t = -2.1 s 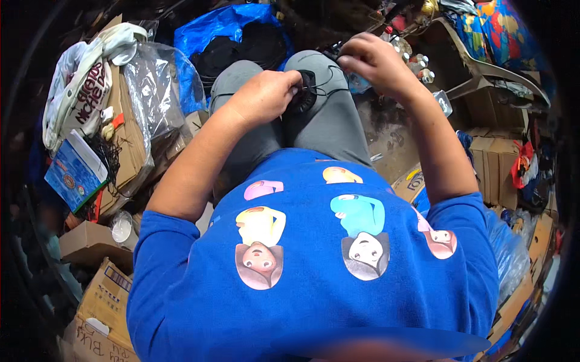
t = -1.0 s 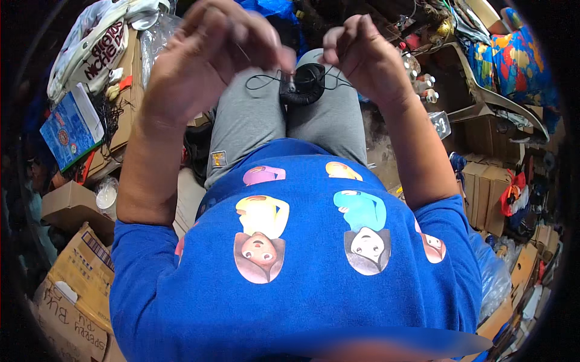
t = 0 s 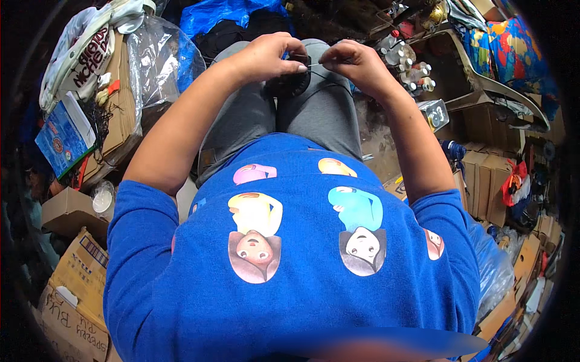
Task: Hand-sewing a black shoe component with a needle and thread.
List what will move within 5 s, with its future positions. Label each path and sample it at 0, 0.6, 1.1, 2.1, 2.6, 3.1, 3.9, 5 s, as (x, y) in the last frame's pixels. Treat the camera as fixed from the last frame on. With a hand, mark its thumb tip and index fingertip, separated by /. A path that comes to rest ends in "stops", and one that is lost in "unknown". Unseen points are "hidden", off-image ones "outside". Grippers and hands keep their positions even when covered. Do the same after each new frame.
black sewing thread: (328, 80) (322, 85) (327, 86) (337, 89) (222, 77) (231, 65) (324, 70) (328, 80)
steel sewing needle: (315, 65) (311, 77) hidden hidden hidden hidden hidden hidden
left hand: (303, 68)/(304, 57) (300, 76)/(308, 73) (296, 83)/(308, 75) (199, 19)/(204, 34) (283, 103)/(289, 86) (215, 41)/(222, 32) (236, 49)/(237, 47) (280, 64)/(287, 51)
right hand: (330, 66)/(326, 60) (325, 84)/(319, 76) (320, 79)/(315, 76) (383, 129)/(386, 132) (305, 72)/(312, 67) (314, 80)/(330, 78) (347, 55)/(349, 60) (370, 87)/(366, 76)

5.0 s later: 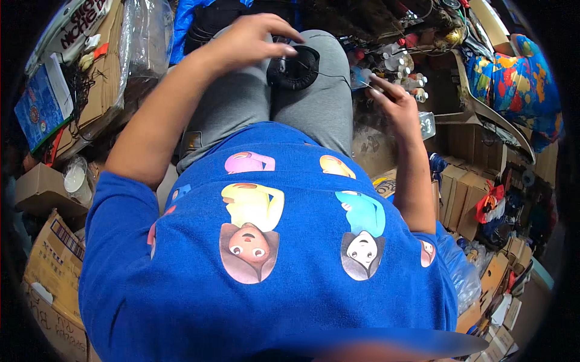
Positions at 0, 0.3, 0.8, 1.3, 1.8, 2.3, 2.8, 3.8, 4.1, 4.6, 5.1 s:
black sewing thread: (333, 77) (325, 75) (239, 26) stops
steel sewing needle: hidden hidden hidden hidden hidden (290, 68) (290, 67) (295, 68) (298, 66) stops
left hand: (289, 51)/(299, 39) (313, 62)/(315, 57) (311, 61)/(316, 58) (307, 66)/(319, 61) (302, 52)/(317, 43) (271, 71)/(278, 62) (278, 65)/(295, 61) (281, 69)/(293, 65) (288, 65)/(298, 62) (297, 70)/(302, 60) (286, 67)/(283, 63)
right hand: (374, 92)/(371, 80) (335, 72)/(334, 65) (326, 79)/(326, 71) (336, 79)/(327, 70) (327, 80)/(321, 68) (331, 94)/(319, 74) (337, 88)/(321, 73) (331, 84)/(322, 70) (329, 80)/(320, 67) (324, 79)/(319, 69) (337, 75)/(337, 72)

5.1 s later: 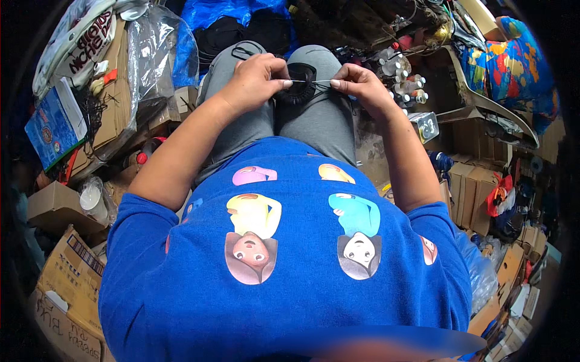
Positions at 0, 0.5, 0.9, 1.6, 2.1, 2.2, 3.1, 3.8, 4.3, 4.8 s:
black sewing thread: (243, 52) (332, 84) (249, 51) (240, 53) (241, 73) (249, 88) (254, 91) (253, 81) (253, 73) (254, 61)
steel sewing needle: (323, 81) hidden hidden hidden hidden hidden (310, 83) hidden hidden hidden
left hand: (285, 84)/(281, 80) (300, 84)/(302, 79) (291, 83)/(295, 78) (310, 76)/(310, 96) (78, 93)/(73, 87) (139, 66)/(135, 54) (303, 78)/(305, 77) (298, 83)/(305, 77) (201, 84)/(194, 87) (209, 14)/(199, 41)
right hand: (333, 86)/(333, 83) (359, 71)/(362, 69) (327, 83)/(325, 83) (345, 36)/(325, 52) (433, 138)/(434, 135) (412, 132)/(412, 124) (319, 88)/(316, 81) (318, 87)/(313, 81) (459, 95)/(446, 90) (373, 121)/(383, 128)

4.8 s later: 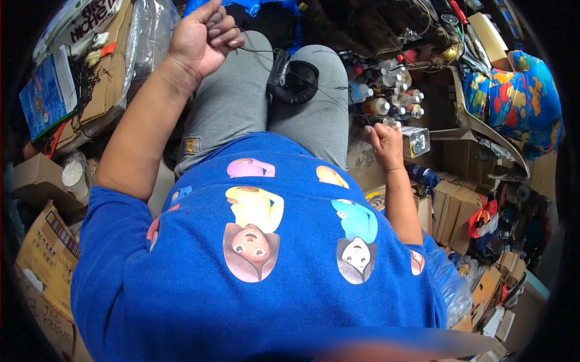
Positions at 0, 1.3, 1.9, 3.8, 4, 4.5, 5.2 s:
black leather shoe component: (295, 81) (295, 86) (312, 84) (300, 86) stops
black sewing thread: (256, 52) (214, 72) (214, 72) (323, 99) (323, 100) stops
left hand: outside/(205, 24) (271, 107)/(280, 94) (285, 108)/(294, 95) (310, 80)/(321, 80) (311, 81)/(321, 81) (311, 87)/(322, 85) (310, 90)/(318, 87)
right hand: (367, 129)/(376, 138) (305, 90)/(314, 84) (328, 89)/(332, 100) (339, 104)/(334, 96) (338, 102)/(334, 96) (341, 102)/(331, 94) (333, 101)/(326, 92)

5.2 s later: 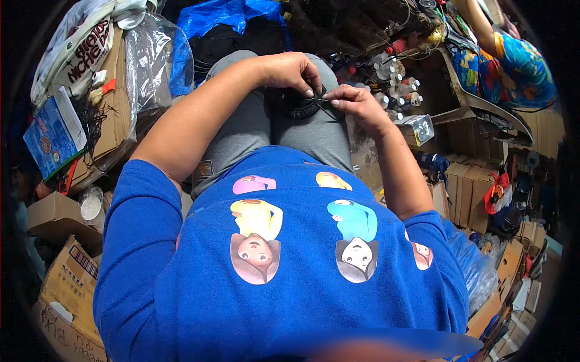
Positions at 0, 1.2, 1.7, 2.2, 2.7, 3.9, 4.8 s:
black sewing thread: (326, 109) (228, 80) (228, 80) (228, 80) (225, 76) (314, 102) (241, 82)
left hand: (309, 98)/(317, 94) (290, 99)/(301, 94) (293, 99)/(303, 96) (293, 101)/(300, 91) (289, 93)/(288, 88) (274, 94)/(279, 90) (86, 95)/(84, 91)
right hand: (333, 106)/(324, 98) (337, 111)/(322, 101) (337, 113)/(323, 103) (326, 108)/(321, 97) (333, 103)/(339, 102) (337, 101)/(334, 100) (416, 132)/(417, 126)

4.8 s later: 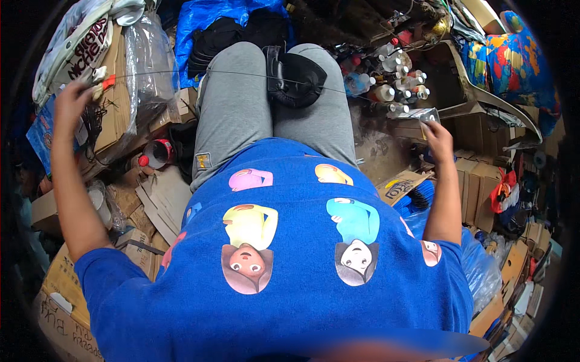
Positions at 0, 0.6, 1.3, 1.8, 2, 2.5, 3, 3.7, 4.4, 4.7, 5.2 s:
black leather shoe component: (298, 80) (297, 89) (299, 91) (297, 91) (298, 82) (298, 82) (298, 82) (300, 88) stops
black sewing thread: (240, 73) (333, 99) (322, 103) (305, 95) (332, 99) (333, 95) (332, 103) (332, 103) (330, 99) (329, 99) (334, 100)
steel sewing needle: hidden (322, 81) (313, 92) hidden hidden hidden hidden hidden (323, 89) (326, 90) (327, 92)
left hand: (89, 90)/(87, 86) (308, 83)/(316, 71) (300, 92)/(311, 90) (299, 88)/(309, 75) (282, 88)/(282, 71) (221, 0)/(219, 27) (225, 30)/(226, 34) (317, 83)/(317, 78) (313, 82)/(319, 79) (313, 83)/(318, 82) (311, 88)/(321, 84)
right hand: (422, 126)/(423, 120) (337, 85)/(332, 78) (330, 104)/(321, 96) (318, 99)/(316, 95) (354, 99)/(355, 106) (379, 134)/(385, 141) (403, 109)/(399, 100) (356, 107)/(351, 96) (338, 95)/(331, 88) stops

